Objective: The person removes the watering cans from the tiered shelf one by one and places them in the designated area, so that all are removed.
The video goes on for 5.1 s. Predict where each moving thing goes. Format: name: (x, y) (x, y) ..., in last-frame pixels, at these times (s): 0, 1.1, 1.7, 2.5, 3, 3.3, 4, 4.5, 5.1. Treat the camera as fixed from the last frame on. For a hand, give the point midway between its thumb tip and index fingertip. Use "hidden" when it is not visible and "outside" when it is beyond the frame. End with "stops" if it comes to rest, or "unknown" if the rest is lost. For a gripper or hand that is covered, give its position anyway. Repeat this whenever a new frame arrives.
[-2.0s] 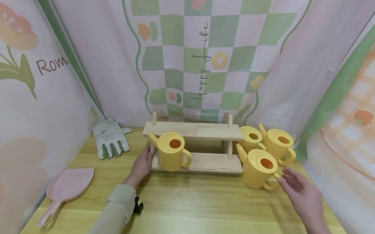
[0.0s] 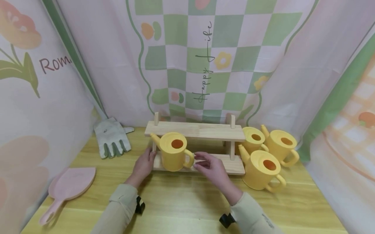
yellow watering can: (174, 151) (177, 154) (186, 157) (207, 158) (227, 154) (243, 150) (282, 144) (306, 151) (315, 161)
right hand: (202, 160) (200, 163) (211, 166) (235, 169) (257, 167) (273, 165) (314, 164) (338, 173) (348, 182)

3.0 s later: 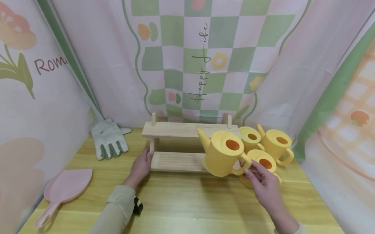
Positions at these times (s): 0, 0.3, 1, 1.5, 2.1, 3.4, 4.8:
yellow watering can: (224, 153) (239, 149) (277, 143) (300, 149) (310, 159) (300, 172) (292, 175)
right hand: (253, 166) (268, 164) (308, 162) (331, 171) (341, 179) (332, 188) (317, 189)

